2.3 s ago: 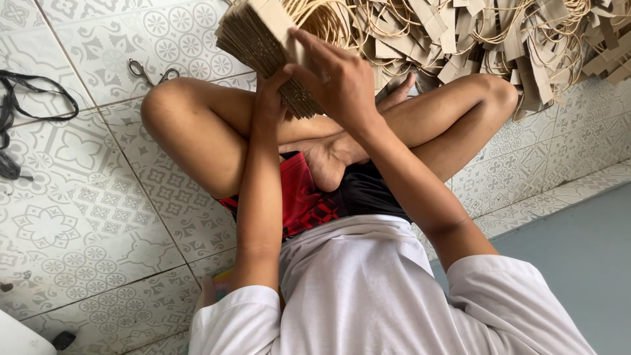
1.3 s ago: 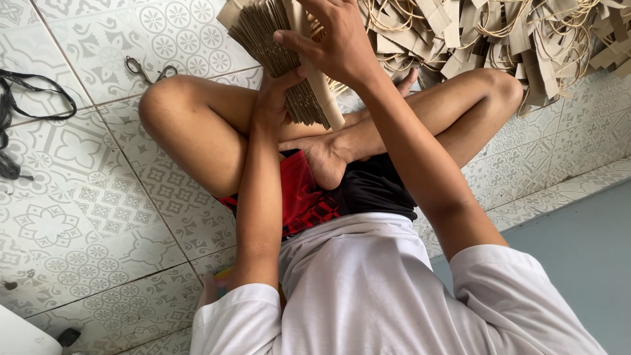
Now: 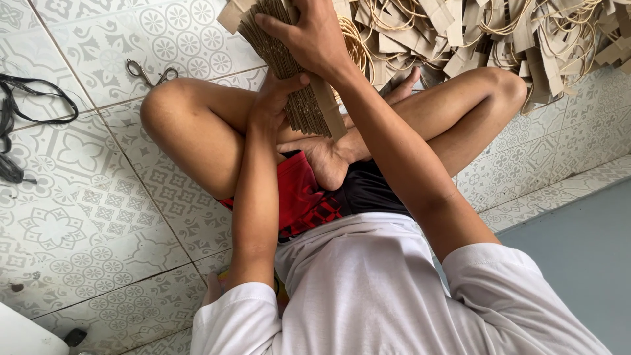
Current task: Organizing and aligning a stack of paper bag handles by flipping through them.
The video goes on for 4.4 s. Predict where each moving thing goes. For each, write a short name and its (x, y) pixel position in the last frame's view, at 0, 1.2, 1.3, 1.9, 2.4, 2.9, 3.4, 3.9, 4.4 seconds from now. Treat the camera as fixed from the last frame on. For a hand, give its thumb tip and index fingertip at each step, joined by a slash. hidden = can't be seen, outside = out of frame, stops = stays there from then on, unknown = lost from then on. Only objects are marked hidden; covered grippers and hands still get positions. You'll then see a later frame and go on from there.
stack of paper bag handles: (294, 61) (287, 61) (287, 62) (277, 66) (282, 59) (288, 60) (279, 54) stops
small bunch of paper bag handles: hidden hidden hidden (391, 59) (303, 58) hidden hidden hidden hidden
left hand: (305, 81)/(302, 57) (277, 76)/(288, 60) (277, 76)/(289, 66) (279, 80)/(285, 53) (279, 77)/(282, 64) (284, 76)/(285, 63) (289, 77)/(281, 57) (278, 69)/(287, 62) (284, 67)/(282, 46)
right hand: (261, 20)/(283, 11) (379, 42)/(386, 33) (379, 42)/(384, 37) (484, 14)/(456, 27) (347, 33)/(345, 5) (291, 62)/(303, 25) (274, 44)/(286, 19) (289, 58)/(293, 27) (295, 80)/(291, 56)

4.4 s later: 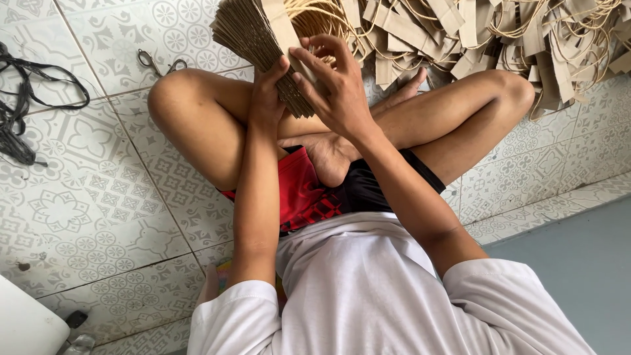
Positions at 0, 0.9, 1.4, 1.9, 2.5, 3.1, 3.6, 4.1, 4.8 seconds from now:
stack of paper bag handles: (276, 49) (288, 57) (291, 64) (313, 93) (314, 93) (314, 93) (284, 52) (303, 67) (291, 52)
left hand: (286, 63)/(286, 41) (287, 65)/(297, 41) (306, 89)/(303, 59) (309, 112)/(321, 90) (308, 102)/(321, 79) (306, 96)/(317, 78) (273, 51)/(287, 49) (290, 64)/(302, 56) (306, 63)/(309, 50)
right hand: (294, 74)/(291, 50) (330, 113)/(328, 45) (305, 44)/outside (274, 67)/(272, 30) (256, 13)/(293, 42) (269, 7)/(287, 37) (305, 116)/(306, 73) (377, 87)/(351, 64) (342, 33)/(336, 24)

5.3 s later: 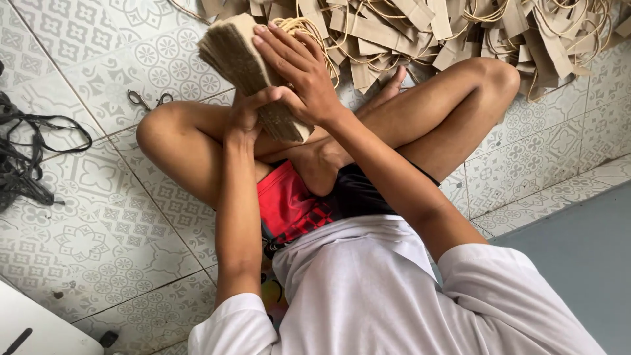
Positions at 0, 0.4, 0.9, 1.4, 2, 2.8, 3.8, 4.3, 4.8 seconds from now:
stack of paper bag handles: (261, 74) (208, 75) (214, 64) (237, 64) (243, 67) (257, 71) (262, 82) (269, 84) (269, 80)
small bunch of paper bag handles: hidden hidden (420, 17) (255, 81) hidden hidden hidden hidden hidden
left hand: (272, 94)/(270, 63) (194, 102)/(198, 65) (210, 83)/(214, 56) (245, 80)/(249, 57) (250, 78)/(251, 63) (254, 92)/(264, 60) (251, 99)/(272, 77) (257, 98)/(276, 75) (259, 95)/(276, 67)
right hand: (267, 94)/(255, 40) (314, 71)/(316, 59) (448, 4)/(437, 6) (296, 11)/(295, 28) (249, 79)/(245, 50) (304, 49)/(306, 2) (309, 52)/(290, 38) (308, 58)/(290, 47) (319, 48)/(322, 22)

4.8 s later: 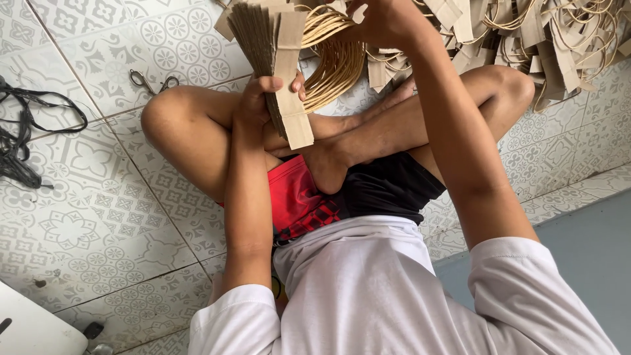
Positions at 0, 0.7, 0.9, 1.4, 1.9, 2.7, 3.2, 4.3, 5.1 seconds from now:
stack of paper bag handles: (288, 69) (286, 64) (286, 68) (288, 65) (288, 61) (281, 47) (274, 46) (254, 46) (265, 52)
small bunch of paper bag handles: hidden hidden hidden hidden hidden (446, 14) (407, 68) (279, 65) hidden
left hand: (278, 84)/(297, 56) (266, 80)/(290, 73) (268, 80)/(291, 68) (268, 77)/(290, 77) (271, 72)/(292, 69) (266, 66)/(283, 50) (273, 66)/(280, 36) (271, 66)/(279, 58) (268, 68)/(271, 54)
right hand: (342, 39)/(347, 12) (333, 51)/(321, 6) (333, 47)/(316, 9) (360, 45)/(342, 6) (391, 9)/outside outside/(429, 1) outside/(378, 5) (284, 64)/(296, 27) (272, 78)/(268, 36)

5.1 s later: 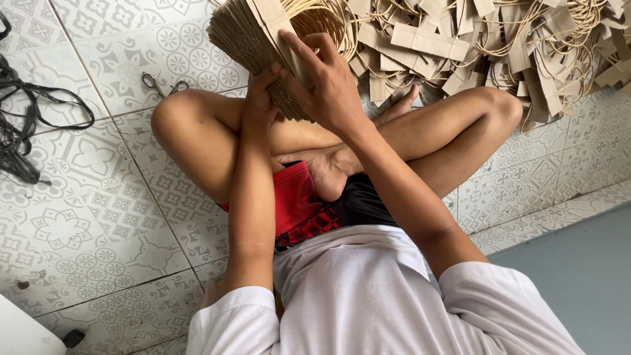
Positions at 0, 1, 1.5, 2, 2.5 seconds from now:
stack of paper bag handles: (276, 51) (251, 49) (251, 54) (270, 54) (270, 65)
left hand: (276, 69)/(279, 57) (263, 51)/(263, 39) (283, 57)/(271, 38) (299, 71)/(293, 47) (298, 105)/(294, 29)
right hand: (283, 74)/(284, 33) (284, 119)/(290, 53) (297, 109)/(306, 57) (314, 102)/(314, 48) (298, 129)/(315, 59)

